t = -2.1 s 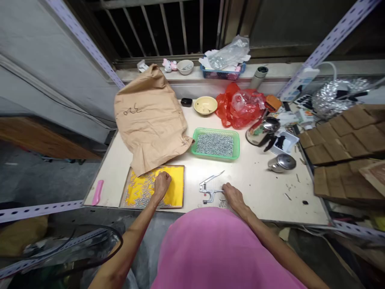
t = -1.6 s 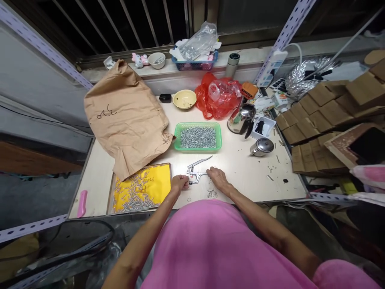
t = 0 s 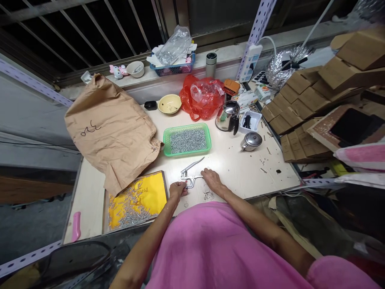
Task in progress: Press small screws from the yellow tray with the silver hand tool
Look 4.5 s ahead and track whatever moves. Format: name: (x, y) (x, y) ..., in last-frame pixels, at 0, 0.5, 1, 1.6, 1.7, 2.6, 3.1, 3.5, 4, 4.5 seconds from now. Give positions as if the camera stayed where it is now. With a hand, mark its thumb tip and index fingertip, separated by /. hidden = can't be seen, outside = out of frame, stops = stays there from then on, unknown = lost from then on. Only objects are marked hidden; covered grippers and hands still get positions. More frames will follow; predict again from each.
silver hand press pliers: (192, 174) (192, 174) (194, 180) (195, 185) (195, 185) (199, 191) (200, 193) stops
left hand: (187, 183)/(185, 184) (188, 186)/(186, 186) (190, 191)/(188, 192) (192, 198)/(190, 198) (193, 199)/(191, 199) (196, 204)/(195, 206) (196, 206)/(195, 209) stops
right hand: (207, 177)/(203, 177) (206, 177)/(204, 177) (207, 184)/(206, 184) (202, 171)/(198, 172) (203, 171)/(200, 173) (207, 176)/(205, 178) (210, 180)/(207, 183) (206, 196)/(207, 183) (210, 200)/(206, 180) (210, 199)/(206, 182)

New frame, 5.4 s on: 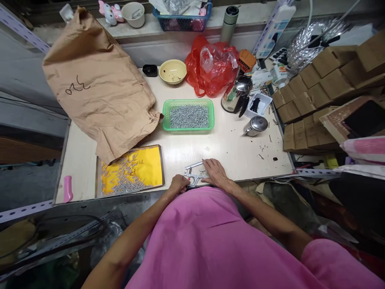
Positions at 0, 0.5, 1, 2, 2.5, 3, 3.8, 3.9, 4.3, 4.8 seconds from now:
silver hand press pliers: (195, 173) (195, 172) (194, 173) (192, 163) (192, 163) (191, 165) (191, 164) (192, 163) (187, 166) (184, 167)
left hand: (191, 183)/(189, 185) (189, 182)/(187, 183) (188, 181)/(187, 185) (193, 168)/(192, 157) (193, 167)/(192, 161) (193, 166)/(192, 164) (191, 165)/(192, 165) (193, 166)/(193, 161) (181, 164)/(179, 155) (177, 172)/(174, 177)
right hand: (202, 180)/(201, 161) (206, 164)/(203, 162) (203, 177)/(202, 164) (193, 167)/(192, 155) (195, 164)/(193, 159) (198, 162)/(196, 164) (198, 163)/(196, 164) (196, 165)/(193, 160) (201, 172)/(200, 164) (197, 173)/(196, 172)

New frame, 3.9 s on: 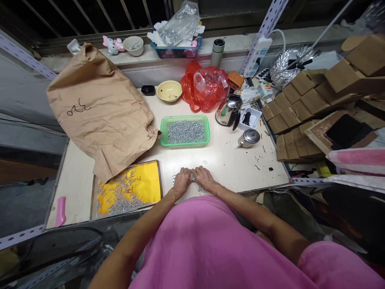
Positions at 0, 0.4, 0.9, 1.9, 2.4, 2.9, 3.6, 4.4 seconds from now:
silver hand press pliers: (191, 177) (186, 181) (183, 183) (183, 181) (185, 181) (184, 181) (188, 182) (187, 182)
left hand: (192, 180)/(192, 175) (180, 179)/(178, 170) (176, 188)/(174, 193) (180, 188)/(180, 194) (180, 189)/(181, 192) (179, 191)/(179, 193) (169, 191)/(170, 194) (131, 187)/(134, 188)
right hand: (195, 179)/(193, 174) (201, 186)/(199, 178) (196, 188)/(196, 186) (196, 170)/(192, 167) (196, 168)/(192, 170) (193, 166)/(189, 167) (201, 167)/(197, 169) (199, 166)/(196, 168)

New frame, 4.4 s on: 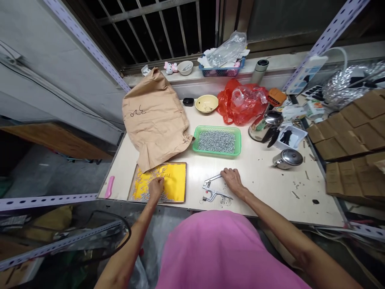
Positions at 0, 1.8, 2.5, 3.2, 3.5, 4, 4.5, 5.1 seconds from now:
silver hand press pliers: (213, 187) (210, 182) (213, 184) (212, 176) stops
left hand: (163, 179)/(164, 180) (167, 182)/(166, 183) (206, 187)/(203, 188) (207, 183)/(205, 185) (207, 184)/(205, 187) (207, 187)/(206, 189) stops
right hand: (226, 175)/(222, 176) (162, 184)/(168, 187) (223, 192)/(221, 190) (223, 184)/(220, 183) (222, 184)/(219, 182) (223, 183)/(219, 182) (221, 186)/(215, 166) (221, 183)/(220, 173)

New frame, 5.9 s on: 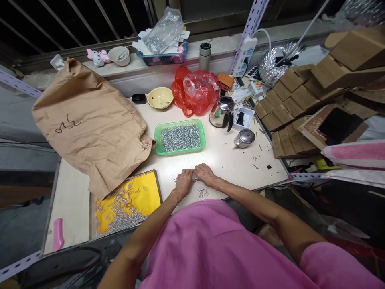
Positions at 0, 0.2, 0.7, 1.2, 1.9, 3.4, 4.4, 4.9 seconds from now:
silver hand press pliers: (192, 177) (192, 176) (189, 179) (182, 182) (183, 182) (186, 183) (185, 186) (190, 183)
left hand: (194, 180)/(194, 173) (193, 178)/(193, 177) (190, 182)/(192, 174) (197, 204)/(199, 189) (143, 196)/(146, 196) (182, 194)/(182, 198) (185, 195)/(182, 198) (189, 189)/(189, 179)
right hand: (197, 178)/(195, 173) (196, 174)/(196, 174) (195, 184)/(194, 171) (190, 167)/(188, 168) (181, 196)/(182, 197) (199, 186)/(197, 186) (196, 186)/(189, 172) (196, 185)/(191, 177)

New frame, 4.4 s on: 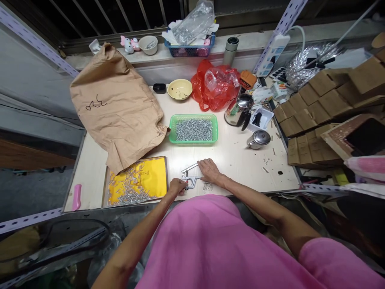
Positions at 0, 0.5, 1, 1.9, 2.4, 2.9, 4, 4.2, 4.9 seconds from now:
silver hand press pliers: (191, 175) (196, 173) (200, 172) (191, 171) (189, 174) (184, 181) (190, 174) stops
left hand: (189, 184)/(187, 186) (195, 178)/(196, 169) (201, 177)/(202, 168) (202, 188)/(206, 181) (165, 186)/(167, 190) (137, 179)/(141, 178) (179, 183)/(180, 184) (178, 183)/(180, 184) (182, 179)/(182, 182)
right hand: (202, 178)/(197, 163) (202, 176)/(198, 168) (204, 177)/(202, 168) (204, 159)/(203, 161) (186, 182)/(184, 183) (182, 162)/(180, 163) (205, 178)/(202, 179) stops

